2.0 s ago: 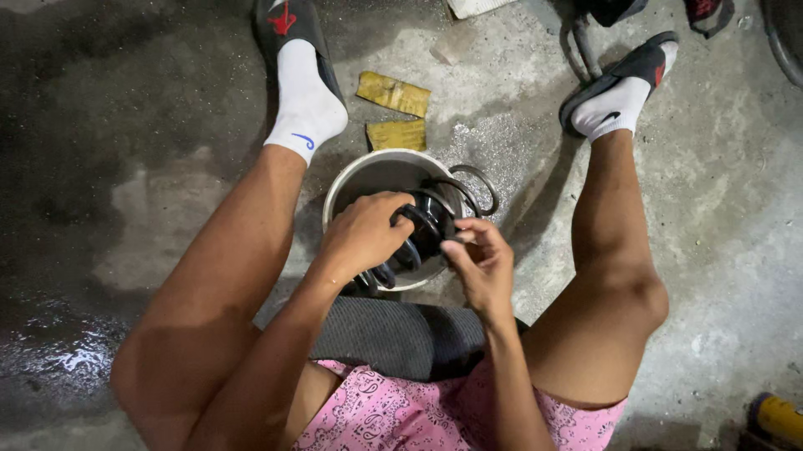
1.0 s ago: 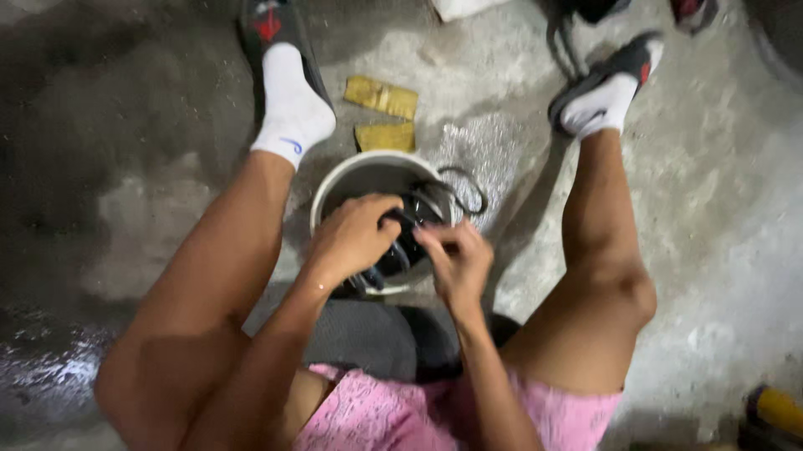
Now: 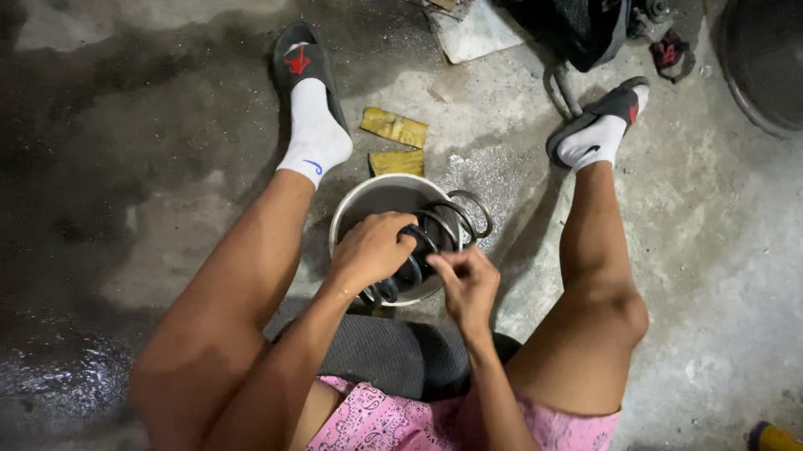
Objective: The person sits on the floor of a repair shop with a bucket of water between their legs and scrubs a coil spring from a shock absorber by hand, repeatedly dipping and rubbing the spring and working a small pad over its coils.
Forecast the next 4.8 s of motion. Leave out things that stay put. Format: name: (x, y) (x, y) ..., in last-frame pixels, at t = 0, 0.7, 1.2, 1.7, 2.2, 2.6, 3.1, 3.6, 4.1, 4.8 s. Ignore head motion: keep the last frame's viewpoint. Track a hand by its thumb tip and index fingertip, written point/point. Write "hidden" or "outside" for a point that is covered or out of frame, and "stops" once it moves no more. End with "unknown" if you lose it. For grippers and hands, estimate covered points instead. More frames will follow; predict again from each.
black metal coil spring: (420, 249) (423, 247) (423, 245) (422, 250) (416, 246) (411, 246) (401, 241) stops
small dark scrubbing pad: (433, 254) (439, 264) (430, 253) (417, 230) (423, 233) (414, 236) (400, 239) (398, 235) (405, 244) (389, 230)
left hand: (406, 236)/(412, 219) (408, 236)/(414, 219) (410, 234)/(415, 219) (411, 241)/(414, 231) (404, 234)/(410, 219) (394, 234)/(402, 221) (374, 232)/(387, 219) (375, 230)/(387, 219) (380, 232)/(391, 219) (383, 227)/(392, 213)
right hand: (430, 250)/(443, 254) (433, 251)/(443, 257) (429, 256)/(445, 261) (430, 245)/(443, 249) (424, 237)/(436, 242) (401, 235)/(414, 237) (403, 248)/(416, 247) (399, 242)/(404, 237) (403, 254)/(402, 243) (396, 241)/(407, 249)

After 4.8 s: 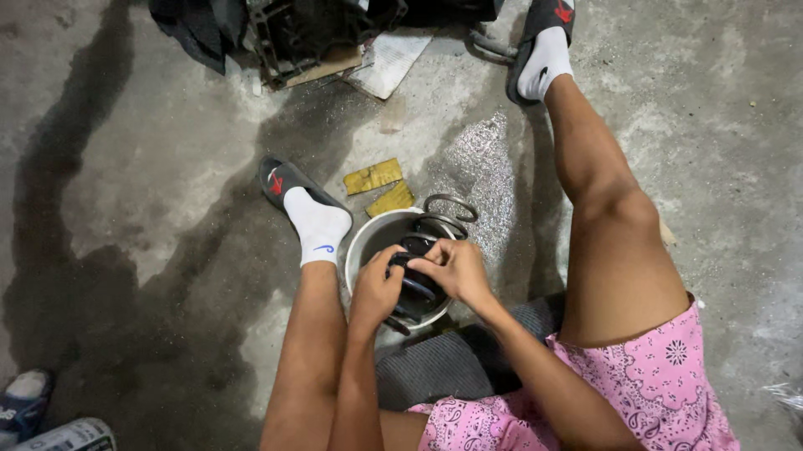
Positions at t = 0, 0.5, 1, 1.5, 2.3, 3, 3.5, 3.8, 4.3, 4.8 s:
black metal coil spring: (423, 263) (430, 260) (432, 258) (427, 263) (426, 254) (420, 250) (414, 240) (408, 238) (427, 235) (423, 232)
small dark scrubbing pad: (412, 259) (432, 254) (456, 257) (484, 248) (465, 272) (466, 262) (472, 256) (491, 250) (480, 242) (461, 260)
left hand: (397, 263)/(400, 247) (408, 259)/(409, 243) (412, 256)/(413, 241) (403, 271)/(404, 250) (425, 291)/(426, 272) (413, 257)/(395, 268) (395, 251)/(387, 262) (394, 246)/(411, 252) (420, 267)/(420, 251) (423, 260)/(422, 249)
right hand: (422, 264)/(437, 265) (433, 260)/(444, 260) (452, 264)/(460, 262) (493, 251)/(487, 230) (467, 279)/(471, 272) (471, 268)/(475, 262) (476, 263)/(479, 258) (490, 252)/(490, 246) (484, 247)/(480, 240) (471, 269)/(462, 253)

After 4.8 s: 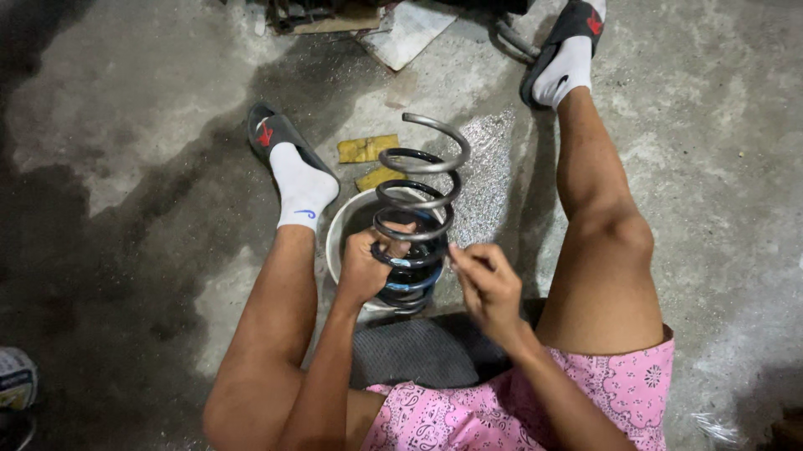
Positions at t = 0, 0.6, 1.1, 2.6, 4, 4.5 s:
black metal coil spring: (415, 215) (352, 210) (390, 211) (414, 245) (408, 237) (401, 236)
small dark scrubbing pad: (450, 251) hidden hidden (447, 256) (477, 224) (475, 210)
left hand: (410, 244)/(410, 232) (372, 237)/(369, 231) (402, 234)/(400, 236) (404, 251)/(399, 260) (404, 239)/(401, 224) (407, 224)/(408, 224)
right hand: (458, 261)/(453, 244) (411, 241)/(411, 236) (441, 246)/(425, 229) (451, 259)/(448, 249) (481, 226)/(480, 222) (488, 216)/(484, 206)

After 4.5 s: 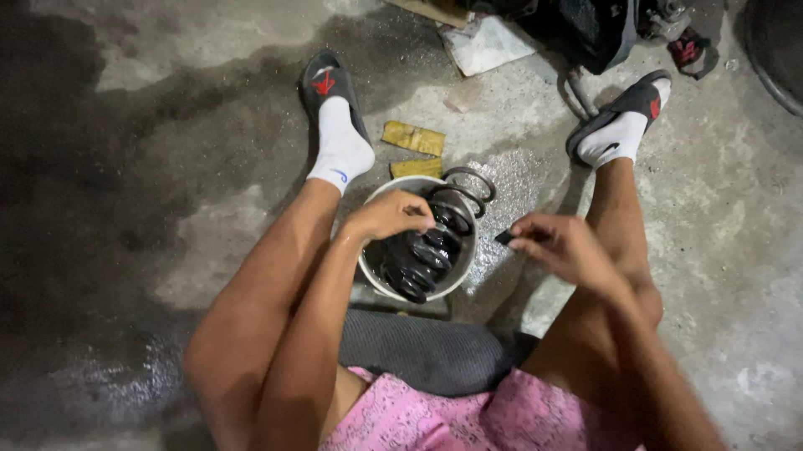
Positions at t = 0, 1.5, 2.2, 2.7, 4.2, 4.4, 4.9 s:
small dark scrubbing pad: (504, 237) (418, 152) (413, 192) (445, 207) (454, 205) (440, 204) (460, 207)
left hand: (430, 225)/(428, 225) (437, 154)/(427, 148) (423, 202)/(426, 153) (429, 213)/(444, 170) (447, 214)/(445, 188) (452, 213)/(437, 185) (456, 224)/(456, 197)
right hand: (516, 246)/(514, 236) (560, 205)/(551, 175) (431, 221)/(396, 183) (460, 229)/(441, 189) (462, 224)/(458, 193) (460, 225)/(456, 209) (472, 217)/(477, 204)

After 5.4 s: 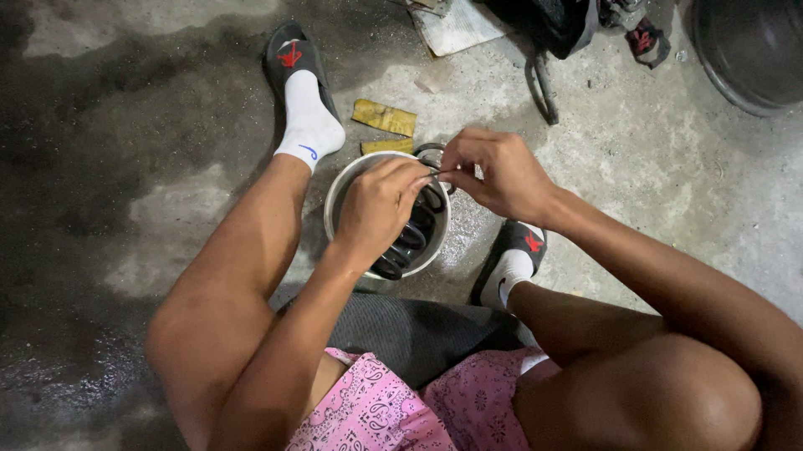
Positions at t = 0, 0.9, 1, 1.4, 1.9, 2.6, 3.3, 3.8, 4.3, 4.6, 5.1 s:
black metal coil spring: (412, 215) (418, 209) (419, 207) (419, 199) (436, 189) (419, 212) (419, 209) (415, 211) (416, 211) (424, 208) (413, 208)
small dark scrubbing pad: (434, 173) (456, 183) (456, 183) (459, 170) (484, 139) (479, 208) (465, 172) (425, 287) (445, 202) (479, 167) (474, 169)
left hand: (423, 181)/(427, 171) (412, 266)/(429, 209) (413, 265)/(433, 204) (390, 250)/(441, 195) (377, 242)/(439, 177) (352, 228)/(399, 186) (356, 242)/(381, 195) (373, 215)/(375, 194) (390, 167)/(410, 174) (409, 199)/(413, 171) (384, 206)/(424, 175)
right hand: (442, 180)/(446, 171) (463, 174)/(465, 179) (460, 176)/(459, 184) (467, 162)/(468, 169) (500, 134)/(506, 142) (486, 203)/(490, 199) (485, 172)/(480, 179) (435, 288)/(431, 276) (462, 205)/(462, 196) (495, 170)/(499, 160) (487, 177)/(489, 169)

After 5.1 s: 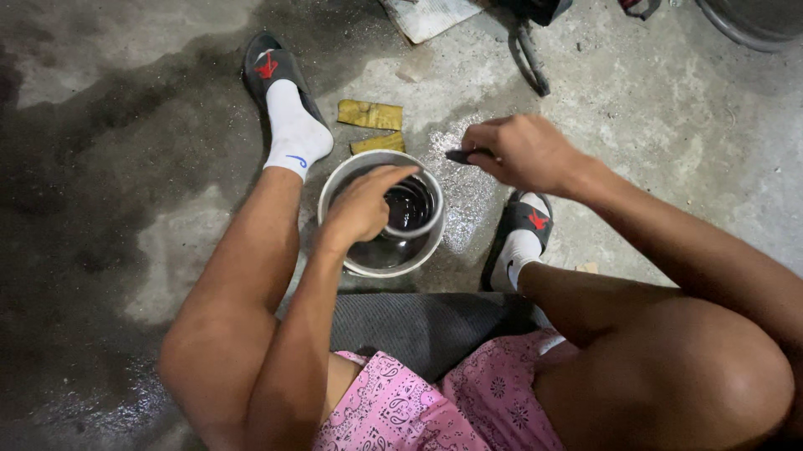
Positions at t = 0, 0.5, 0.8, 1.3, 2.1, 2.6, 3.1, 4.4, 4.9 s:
black metal coil spring: (405, 203) (419, 207) (404, 210) (390, 205) (380, 205) (373, 191) (400, 179) (422, 191) (426, 200)
small dark scrubbing pad: (462, 155) (447, 176) (442, 176) (437, 153) (420, 169) (461, 115) (484, 100) (479, 178) (484, 212)
left hand: (378, 205)/(413, 168) (444, 190)/(435, 156) (444, 221)/(417, 154) (436, 199)/(425, 180) (417, 198)/(411, 191) (389, 170)/(384, 180) (378, 202)/(383, 212) (459, 246)/(442, 261) (462, 267)/(450, 268)
right hand: (475, 162)/(477, 153) (459, 178)/(447, 179) (451, 180)/(438, 178) (456, 155)/(427, 143) (433, 169)/(422, 158) (456, 113)/(467, 110) (479, 102)/(494, 106) (470, 194)/(452, 165) (474, 223)/(465, 213)

